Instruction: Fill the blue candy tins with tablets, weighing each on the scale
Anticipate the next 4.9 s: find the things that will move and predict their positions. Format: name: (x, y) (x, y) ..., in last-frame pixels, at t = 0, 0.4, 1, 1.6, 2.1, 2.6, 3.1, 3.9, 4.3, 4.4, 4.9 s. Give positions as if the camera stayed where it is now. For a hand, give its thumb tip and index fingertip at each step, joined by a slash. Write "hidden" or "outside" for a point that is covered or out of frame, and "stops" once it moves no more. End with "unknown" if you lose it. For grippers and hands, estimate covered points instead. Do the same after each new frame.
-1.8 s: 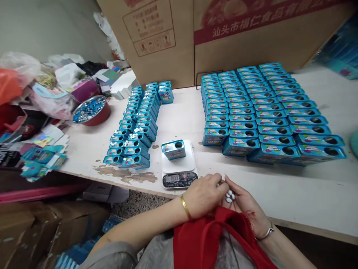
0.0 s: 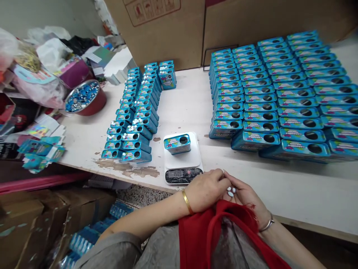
blue candy tin: (177, 144) (177, 144) (177, 144) (177, 144) (177, 144) (177, 144) (177, 144) (178, 141) (219, 135) (223, 130) (222, 132)
blue candy tin: (168, 78) (168, 78) (168, 78) (168, 78) (168, 78) (168, 78) (168, 78) (168, 78) (168, 78) (168, 78) (167, 67)
handful of white tablets: (231, 191) (224, 184) (232, 186) (231, 191) (226, 182) (226, 180) (226, 181) (225, 179) (225, 178) (227, 175) (233, 165)
left hand: (226, 188)/(224, 186) (202, 150)/(204, 151) (226, 186)/(231, 178) (226, 186)/(224, 186) (197, 144)/(195, 144) (177, 131)/(179, 127) (168, 130)/(165, 126) (184, 145)/(177, 124) (216, 140)/(221, 127) (225, 140)/(229, 127) (170, 70)/(169, 62)
right hand: (221, 174)/(217, 174) (216, 171)/(210, 169) (225, 166)/(215, 164) (220, 173)/(226, 175) (218, 170)/(211, 167) (219, 169)/(212, 166) (219, 170)/(211, 167) (218, 166)/(210, 165) (218, 163)/(210, 165) (220, 163)/(215, 165) (226, 151)/(218, 156)

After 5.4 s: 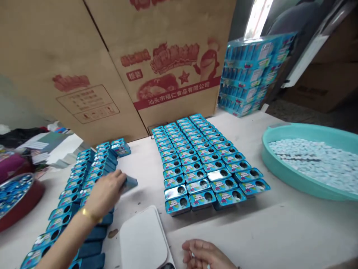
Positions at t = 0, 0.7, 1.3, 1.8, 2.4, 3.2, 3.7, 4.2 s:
blue candy tin: (128, 184) (143, 240) (143, 240) (143, 240) (179, 239) (259, 214) (272, 206) (272, 206)
handful of white tablets: outside outside outside outside outside outside (250, 268) (239, 259)
left hand: (128, 183)/(125, 185) outside outside outside/(166, 265) (182, 265)/(173, 236) (265, 226)/(261, 209) (188, 167)/(180, 153) (132, 149)/(129, 145)
right hand: (190, 243)/(185, 248) outside (188, 262)/outside (176, 251)/(166, 259) (212, 253)/(206, 261) (243, 250)/(239, 251) unknown

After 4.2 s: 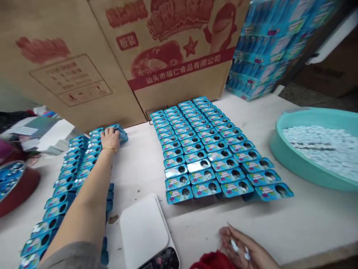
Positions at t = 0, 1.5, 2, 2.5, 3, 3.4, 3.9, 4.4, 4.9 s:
blue candy tin: (120, 135) (139, 237) (139, 237) (148, 241) (146, 247) (143, 241) (135, 242) stops
handful of white tablets: (240, 250) hidden outside (175, 265) (179, 255) (179, 251) outside outside outside
left hand: (126, 137)/(123, 133) outside outside (148, 252)/(142, 235) (151, 265)/(160, 259) (145, 250)/(135, 236) outside/(152, 266) outside outside
right hand: (227, 229)/(225, 230) (208, 263)/(196, 267) (190, 255)/(184, 262) (169, 234)/(158, 246) (170, 238)/(162, 236) (173, 237)/(167, 235) (189, 255)/(179, 252) outside/(195, 268) (195, 268)/(186, 264)

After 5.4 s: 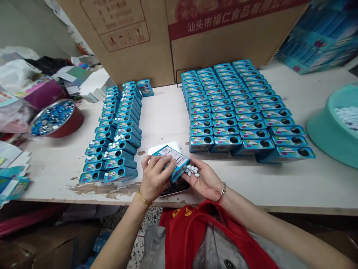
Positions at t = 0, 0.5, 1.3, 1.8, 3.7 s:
blue candy tin: (171, 161) (169, 162) (162, 158) stops
handful of white tablets: (192, 171) (192, 171) (201, 181) (213, 193) (219, 192)
left hand: (172, 171)/(177, 164) (171, 170)/(171, 162) (171, 175)/(166, 163) (209, 195)/(208, 193) (214, 191)/(213, 189)
right hand: (189, 159)/(183, 157) (187, 161)/(184, 158) (198, 171)/(190, 168) (202, 181)/(200, 178) (209, 181)/(205, 178)

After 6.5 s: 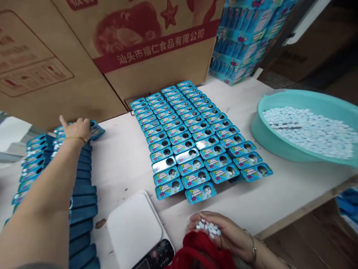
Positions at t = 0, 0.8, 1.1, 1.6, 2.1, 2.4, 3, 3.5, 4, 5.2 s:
blue candy tin: (94, 131) (121, 267) (121, 267) (121, 267) (123, 257) (130, 262) (131, 264) (123, 249) (119, 262) outside
handful of white tablets: (208, 228) outside outside outside outside (171, 258) (168, 261) (182, 258) (191, 258) (170, 261)
left hand: (102, 122)/(97, 127) outside/(163, 266) outside outside (134, 264)/(101, 248) outside/(141, 268) outside (132, 254)/(115, 240) outside outside
right hand: (200, 213)/(194, 219) (199, 259)/(188, 258) outside outside (166, 252)/(156, 258) (162, 235)/(154, 240) (158, 241)/(150, 241) (173, 244)/(166, 239) (184, 245)/(174, 238) (161, 241)/(149, 245)

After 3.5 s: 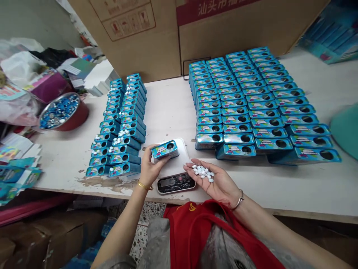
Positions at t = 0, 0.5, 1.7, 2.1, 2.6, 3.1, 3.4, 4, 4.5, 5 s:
blue candy tin: (166, 151) (165, 152) (174, 155) (172, 155) (167, 152) stops
handful of white tablets: (204, 173) (210, 177) (195, 169) (196, 168) (200, 170) (215, 178) (216, 179) (208, 177) (205, 180) (201, 174)
left hand: (169, 157)/(160, 146) (143, 154)/(143, 144) (169, 166)/(177, 164) (167, 166)/(174, 161) (169, 160)/(163, 150) (147, 156)/(145, 143) (150, 156)/(148, 145) (184, 175)/(190, 162) (191, 173)/(196, 174) (189, 170)/(194, 169)
right hand: (200, 163)/(194, 160) (207, 168)/(199, 163) (191, 158)/(183, 155) (192, 157)/(186, 154) (197, 160)/(191, 157) (214, 169)/(205, 163) (214, 171)/(205, 165) (206, 168)/(197, 163) (202, 170)/(192, 164) (199, 165)/(191, 160)

